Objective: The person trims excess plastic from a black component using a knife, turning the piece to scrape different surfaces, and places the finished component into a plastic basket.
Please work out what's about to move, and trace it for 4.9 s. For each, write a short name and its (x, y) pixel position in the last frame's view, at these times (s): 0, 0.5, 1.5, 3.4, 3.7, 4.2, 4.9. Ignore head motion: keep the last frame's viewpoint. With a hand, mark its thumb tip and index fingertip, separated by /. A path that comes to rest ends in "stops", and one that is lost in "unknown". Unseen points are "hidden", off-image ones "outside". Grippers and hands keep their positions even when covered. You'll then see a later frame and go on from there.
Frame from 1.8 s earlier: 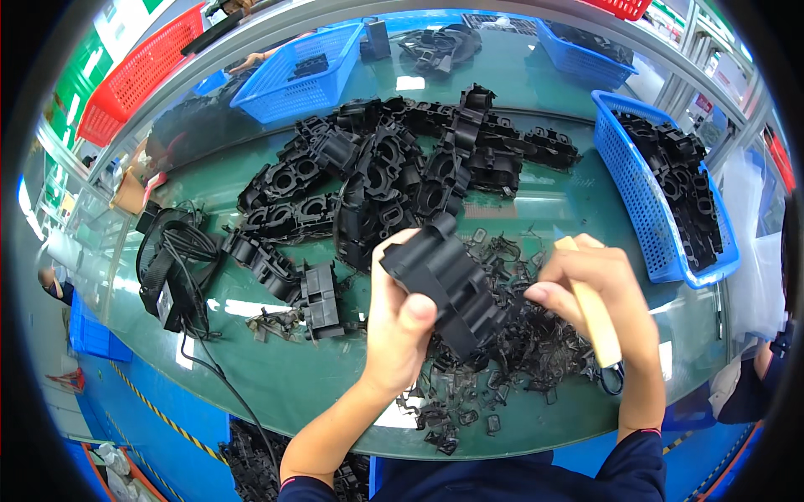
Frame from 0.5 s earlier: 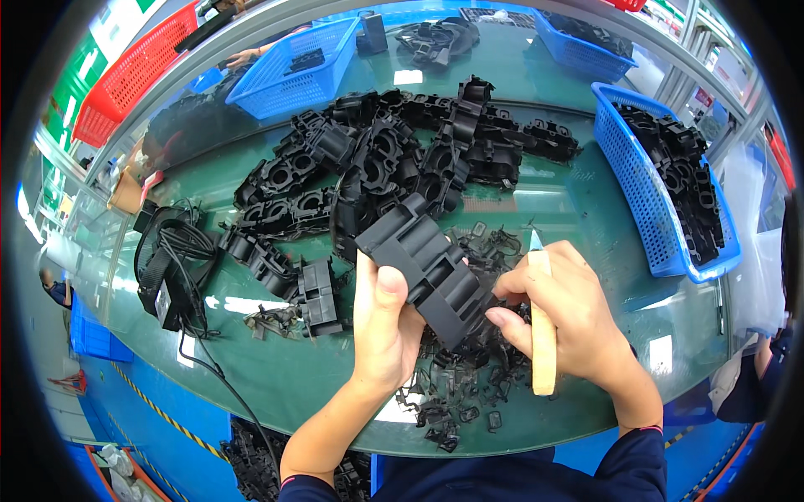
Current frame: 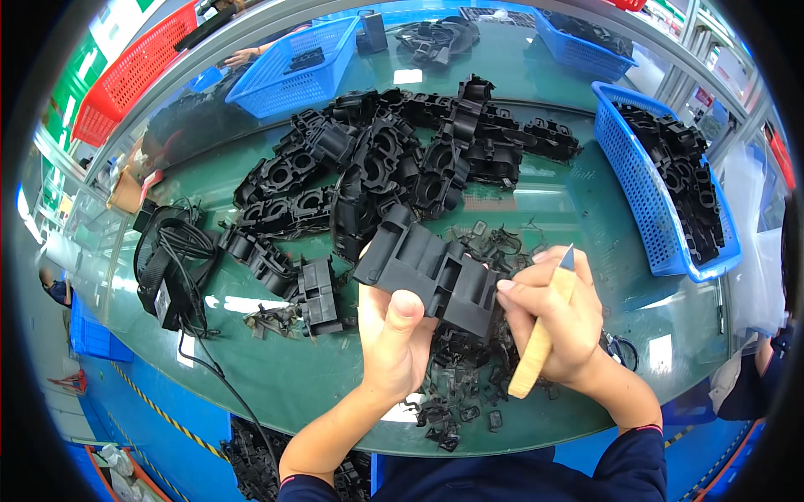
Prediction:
black plastic component: (430, 274) (420, 265) (446, 268) (450, 257) (453, 261) (460, 260) (406, 247)
knife with yellow handle: (544, 324) (541, 306) (557, 300) (595, 285) (585, 298) (600, 280) (584, 269)
left hand: (379, 293)/(413, 238) (358, 277)/(407, 233) (448, 293)/(405, 216) (434, 273)/(438, 243) (460, 289)/(419, 251) (457, 290)/(431, 245) (385, 248)/(444, 254)
right hand: (501, 300)/(505, 287) (492, 295)/(507, 280) (508, 273)/(515, 274) (554, 255)/(562, 242) (537, 268)/(556, 256) (559, 236)/(571, 231) (537, 264)/(546, 258)

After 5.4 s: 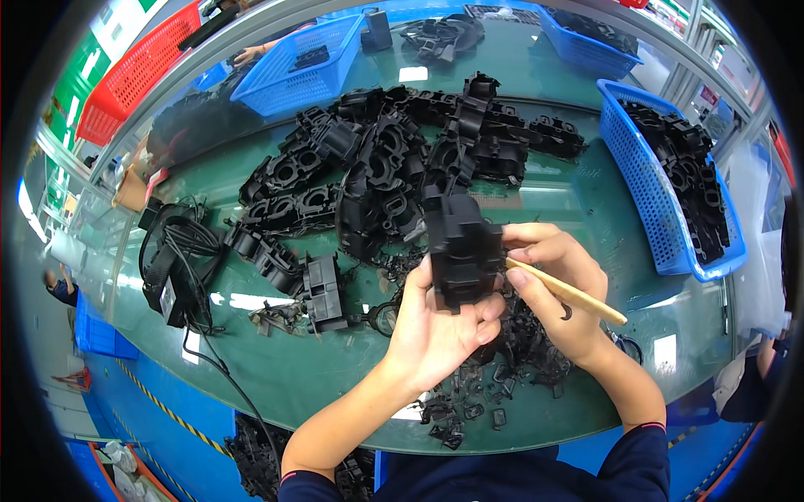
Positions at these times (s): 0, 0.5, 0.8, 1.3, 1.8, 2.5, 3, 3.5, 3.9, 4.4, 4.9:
black plastic component: (464, 248) (454, 302) (456, 314) (456, 319) (465, 317) (472, 307) (422, 274) (473, 294) (472, 299) (456, 281) (433, 298)
knife with yellow handle: (562, 289) (548, 356) (555, 366) (586, 335) (590, 317) (574, 373) (603, 269) (583, 318) (585, 304) (570, 285) (564, 350)
left hand: (417, 251)/(486, 258) (359, 249)/(468, 225) (344, 319)/(471, 225) (404, 316)/(495, 246) (488, 362)/(445, 259) (503, 355)/(472, 302) (353, 251)/(453, 210) (381, 249)/(501, 249) (377, 251)/(487, 251) (377, 232)/(485, 260) (406, 239)/(487, 275)
right hand: (511, 273)/(522, 259) (510, 305)/(519, 294) (511, 315)/(519, 307) (513, 322)/(534, 309) (528, 319)/(540, 302) (522, 314)/(534, 311) (557, 264)/(567, 254) (526, 301)/(542, 276) (528, 290)/(540, 265) (524, 274)/(522, 254) (502, 348)/(513, 329)

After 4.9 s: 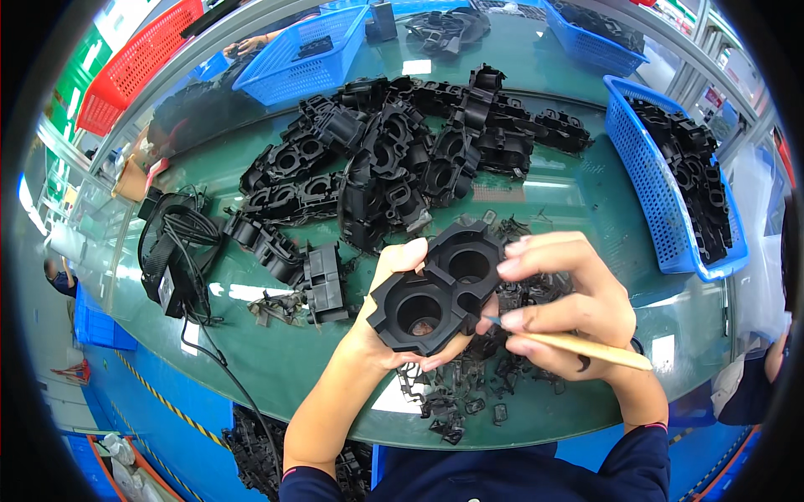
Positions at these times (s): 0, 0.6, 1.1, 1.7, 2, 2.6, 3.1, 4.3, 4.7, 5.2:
black plastic component: (440, 289) (445, 299) (446, 287) (449, 283) (464, 273) (457, 265) (455, 270) (476, 304) (481, 310) (474, 309)
knife with yellow handle: (573, 344) (562, 368) (541, 372) (605, 289) (606, 267) (566, 330) (575, 319) (617, 302) (618, 312) (603, 353)
left hand: (412, 227)/(495, 266) (397, 245)/(486, 259) (409, 236)/(483, 251) (409, 233)/(494, 274) (439, 249)/(427, 206) (448, 245)/(455, 231) (463, 260)/(433, 225) (512, 369)/(454, 280) (516, 373)/(472, 303) (514, 386)/(445, 301)
right hand: (509, 342)/(521, 321) (498, 354)/(506, 343) (498, 335)/(504, 332) (549, 273)/(557, 265) (561, 252)/(564, 237) (503, 309)/(522, 286) (511, 299)/(524, 285) (548, 317)/(557, 297) (543, 333)/(558, 319) (516, 343)/(534, 329)

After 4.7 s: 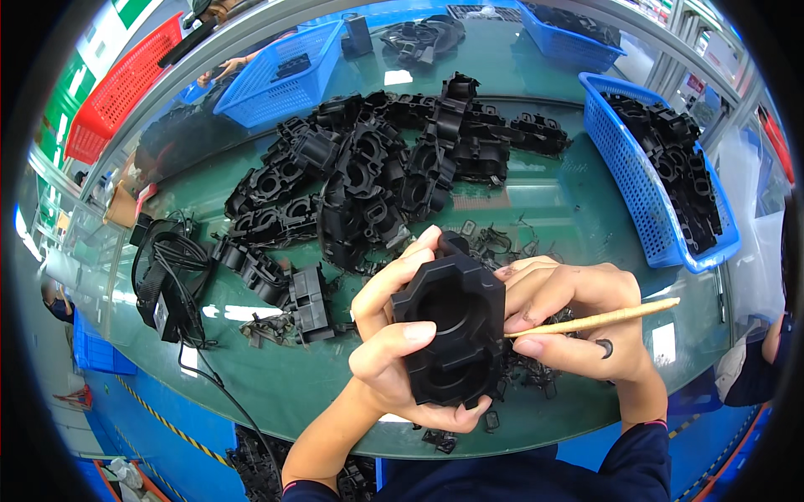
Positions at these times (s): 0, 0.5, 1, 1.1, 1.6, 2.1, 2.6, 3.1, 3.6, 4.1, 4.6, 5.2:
black plastic component: (450, 326) (443, 325) (443, 334) (438, 334) (444, 337) (445, 339) (452, 340) (443, 338) (442, 330) (448, 298) (430, 309) (439, 305)
knife with yellow handle: (590, 320) (578, 361) (595, 309) (591, 319) (595, 327) (596, 330) (594, 378) (561, 412) (571, 414) (588, 319) (555, 332) (567, 321)
left hand: (494, 384)/(432, 324) (493, 396)/(408, 321) (495, 413)/(403, 336) (492, 412)/(399, 336) (497, 413)/(408, 352) (493, 415)/(407, 349) (496, 420)/(416, 346) (483, 414)/(399, 328) (485, 411)/(394, 313) (487, 389)/(365, 247) (432, 324)/(402, 237) (452, 333)/(397, 252)
right hand: (514, 346)/(528, 331) (489, 356)/(504, 342) (524, 342)/(536, 327) (518, 351)/(530, 336) (516, 365)/(527, 345) (519, 370)/(530, 349) (502, 383)/(512, 367) (507, 372)/(510, 355) (517, 347)/(524, 343) (518, 323)/(526, 302) (489, 333)/(503, 320) (507, 316)/(517, 307)

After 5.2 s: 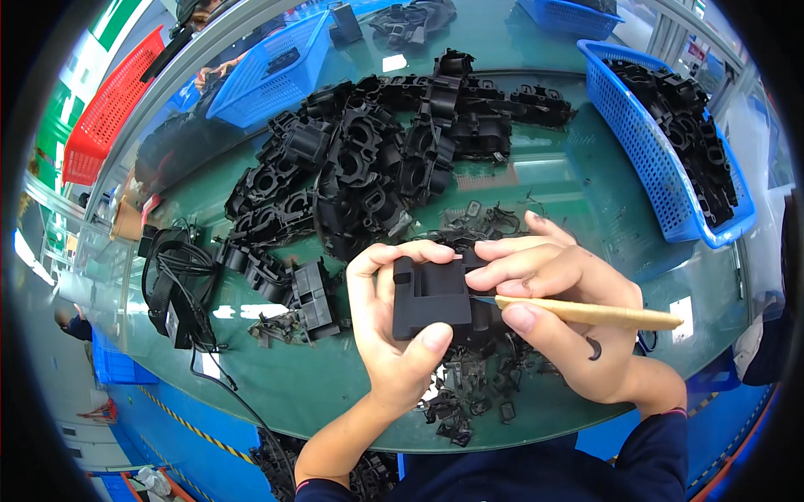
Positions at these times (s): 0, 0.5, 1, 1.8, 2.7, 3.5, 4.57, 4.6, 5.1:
black plastic component: (440, 299) (436, 300) (441, 302) (449, 349) (434, 340) (429, 321) (396, 329) (396, 330) (416, 332)
knife with yellow handle: (582, 311) (581, 330) (573, 357) (550, 262) (611, 270) (565, 311) (562, 340) (559, 346) (531, 390)
left hand: (455, 328)/(393, 242) (460, 342)/(375, 251) (468, 337)/(381, 264) (428, 331)/(421, 271) (409, 356)/(394, 255) (400, 350)/(372, 240) (383, 282)/(412, 235) (377, 279)/(409, 234) (404, 286)/(422, 244)
right hand: (515, 308)/(525, 297) (503, 322)/(519, 315) (481, 324)/(497, 308) (533, 301)/(521, 282) (558, 225)/(530, 215) (497, 373)/(490, 261) (496, 338)/(496, 302) (489, 345)/(493, 307) (474, 361)/(470, 343)

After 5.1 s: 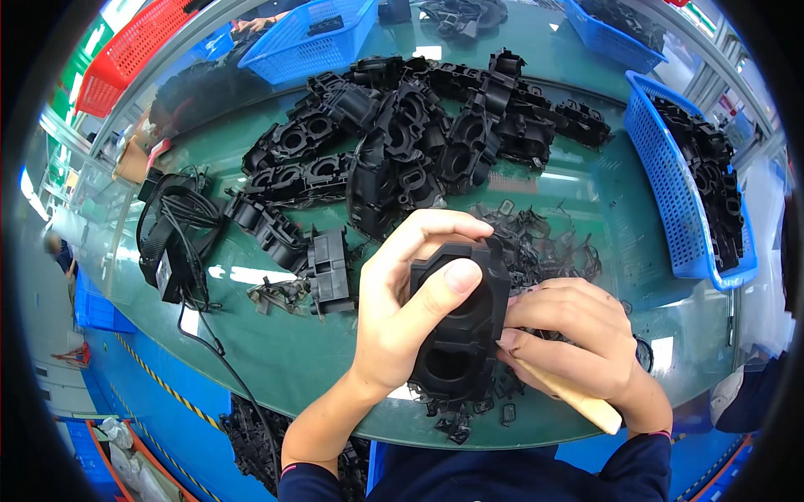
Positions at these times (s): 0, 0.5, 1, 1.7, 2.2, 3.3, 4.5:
black plastic component: (457, 319) (463, 320) (463, 320) (474, 342) (484, 346) (409, 282) (426, 278)
knife with yellow handle: (562, 389) (555, 395) (553, 388) (605, 350) (603, 367) (558, 377) (524, 386)
left hand: (468, 267)/(470, 230) (485, 278)/(472, 231) (465, 253)/(472, 237) (486, 314)/(501, 261) (502, 346)/(513, 270) (348, 213)/(404, 204) (367, 220)/(399, 206)
right hand: (506, 356)/(511, 336) (502, 350)/(510, 334) (503, 340)/(525, 347) (538, 325)/(565, 311) (541, 332)/(554, 319) (487, 362)/(501, 350) (501, 329)/(508, 333)

